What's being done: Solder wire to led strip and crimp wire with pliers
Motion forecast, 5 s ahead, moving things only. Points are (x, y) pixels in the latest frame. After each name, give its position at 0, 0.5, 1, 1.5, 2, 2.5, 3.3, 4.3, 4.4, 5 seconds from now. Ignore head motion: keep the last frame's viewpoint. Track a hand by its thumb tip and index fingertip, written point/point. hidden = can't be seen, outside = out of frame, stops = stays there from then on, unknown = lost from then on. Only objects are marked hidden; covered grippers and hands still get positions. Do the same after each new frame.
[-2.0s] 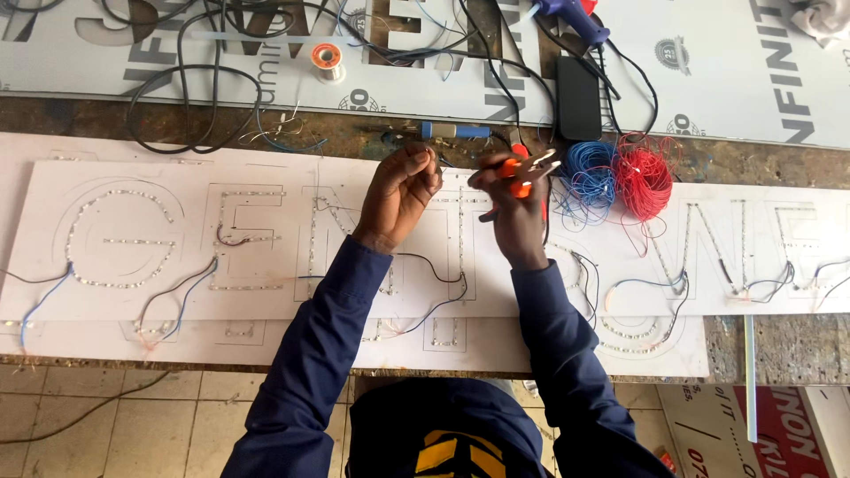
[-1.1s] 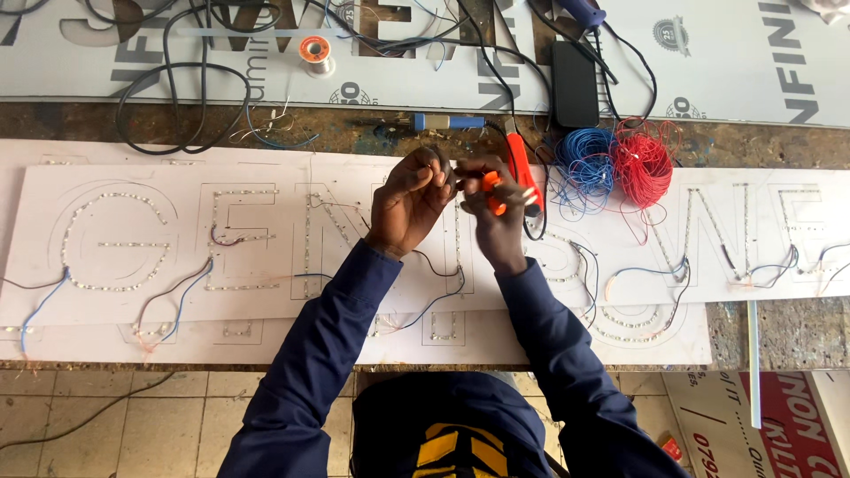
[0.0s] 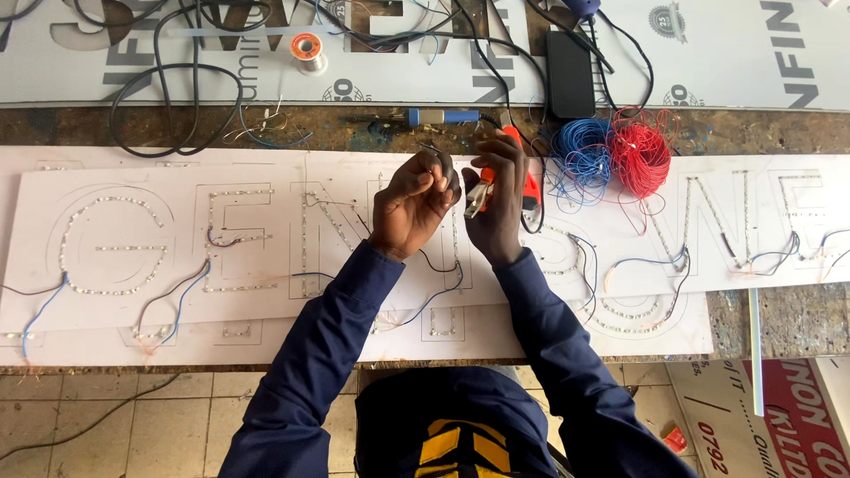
orange-handled pliers: (481, 191) (478, 196) (482, 192) (489, 187) (483, 188) (480, 189) (481, 184) (536, 168) (539, 168) (549, 155)
short red wire piece: (440, 155) (459, 199) (465, 197) (475, 199) (467, 198) (466, 200) (447, 168) (440, 133) (446, 133) (461, 139)
left hand: (430, 176)/(435, 172) (446, 183)/(450, 181) (443, 182)/(455, 172) (480, 202)/(482, 193) (470, 197)/(473, 192) (470, 199)/(474, 196) (461, 178)/(466, 169) (444, 132)/(450, 133) (452, 134)/(459, 132) (462, 146)/(467, 135)
right hand: (463, 166)/(473, 162) (455, 178)/(471, 171) (460, 176)/(479, 178) (471, 165)/(485, 175) (467, 169)/(479, 175) (466, 172)/(475, 173) (464, 184)/(475, 174) (503, 160)/(517, 157) (512, 156)/(518, 148) (503, 166)/(520, 129)

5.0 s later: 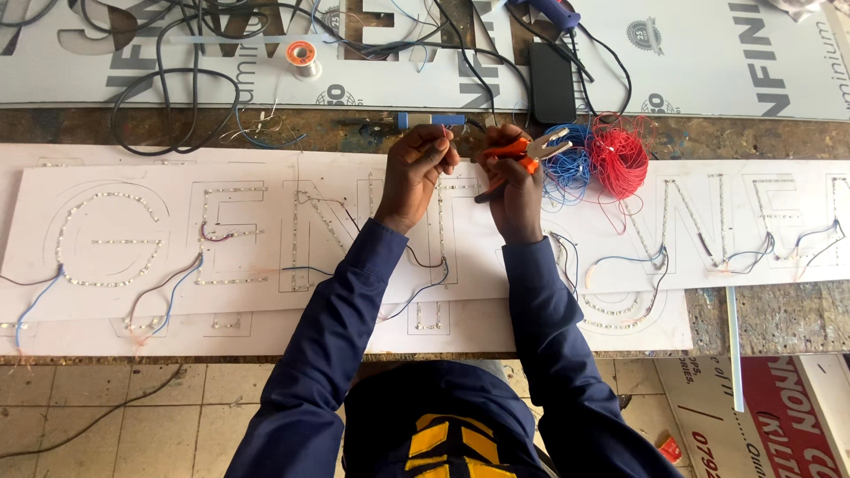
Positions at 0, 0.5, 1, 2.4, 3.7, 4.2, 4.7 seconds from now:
orange-handled pliers: (529, 151) (510, 155) (506, 157) (487, 172) (481, 178) (477, 176) (464, 184)
short red wire piece: (445, 134) (445, 137) hidden hidden hidden (445, 214) (445, 214)
short blue wire piece: hidden hidden (451, 162) (470, 173) (465, 184) (467, 168) (450, 156)
left hand: (445, 141)/(450, 131) (443, 140)/(451, 137) (440, 164)/(443, 164) (473, 176)/(479, 176) (470, 183)/(475, 184) (465, 176)/(471, 168) (453, 156)/(453, 160)
right hand: (485, 162)/(501, 126) (471, 168)/(481, 136) (471, 170)/(478, 140) (475, 160)/(477, 151) (473, 154)/(480, 164) (444, 180)/(449, 165) (432, 187)/(436, 184)

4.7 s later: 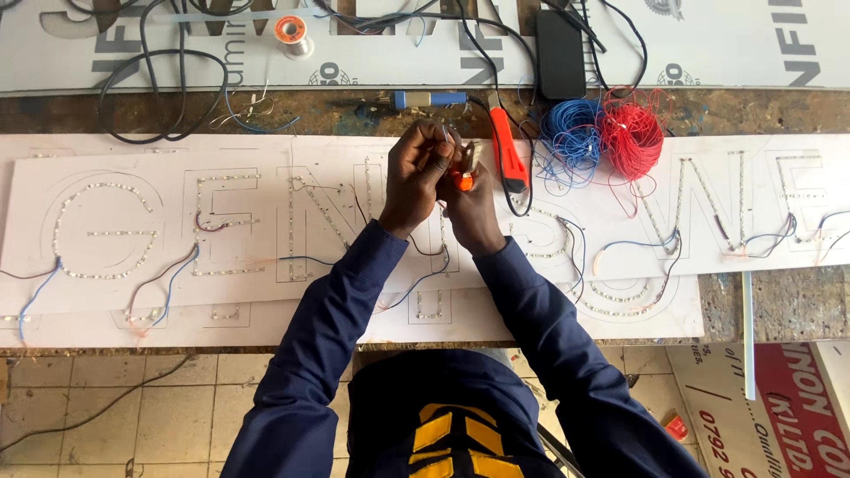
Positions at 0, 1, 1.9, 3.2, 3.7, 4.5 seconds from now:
orange-handled pliers: (466, 169) (495, 148) (494, 155) (508, 152) (481, 159) (473, 166)
short blue wire piece: (449, 141) (460, 137) (470, 166) (476, 157) (469, 150) (447, 149)
left hand: (452, 141)/(452, 145) (452, 144)/(452, 143) (467, 158)/(476, 154) (467, 163)/(475, 141) (470, 155)/(476, 147) (457, 150)/(456, 146)
right hand: (433, 172)/(437, 169) (477, 144)/(481, 120) (485, 136)/(490, 133) (487, 137)/(502, 139) (441, 167)/(447, 160) (440, 167)/(442, 162)

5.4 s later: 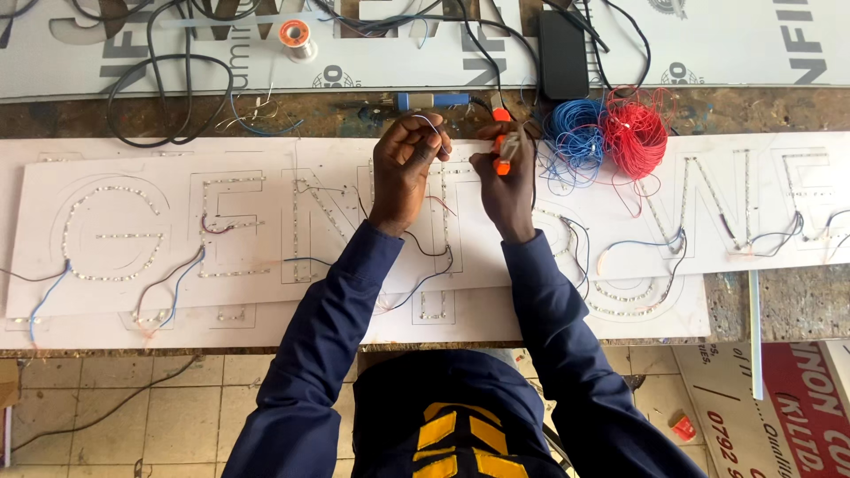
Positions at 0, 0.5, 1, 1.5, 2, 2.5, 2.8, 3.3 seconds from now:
orange-handled pliers: (506, 153) (526, 142) (547, 152) (545, 163) stops
blue-handled soldering iron: (417, 101) (417, 101) (417, 101) (417, 101) (421, 105) (511, 66) (554, 91) (576, 116)
short blue wire piece: (425, 121) (436, 134) (430, 142) (405, 126) (392, 126) (422, 150) (433, 163) (444, 174)
left hand: (437, 135)/(437, 118) (439, 140)/(445, 128) (436, 139)/(441, 134) (401, 125)/(408, 117) (389, 123)/(396, 112) (412, 154)/(418, 158) (428, 164)/(438, 165) (438, 170)/(440, 175)
right hand: (475, 154)/(482, 131) (510, 158)/(530, 129) (527, 162)/(561, 124) (505, 137)/(510, 124) (433, 112)/(435, 98) (527, 81)/(539, 77) (585, 103)/(600, 95) (620, 95)/(645, 104)

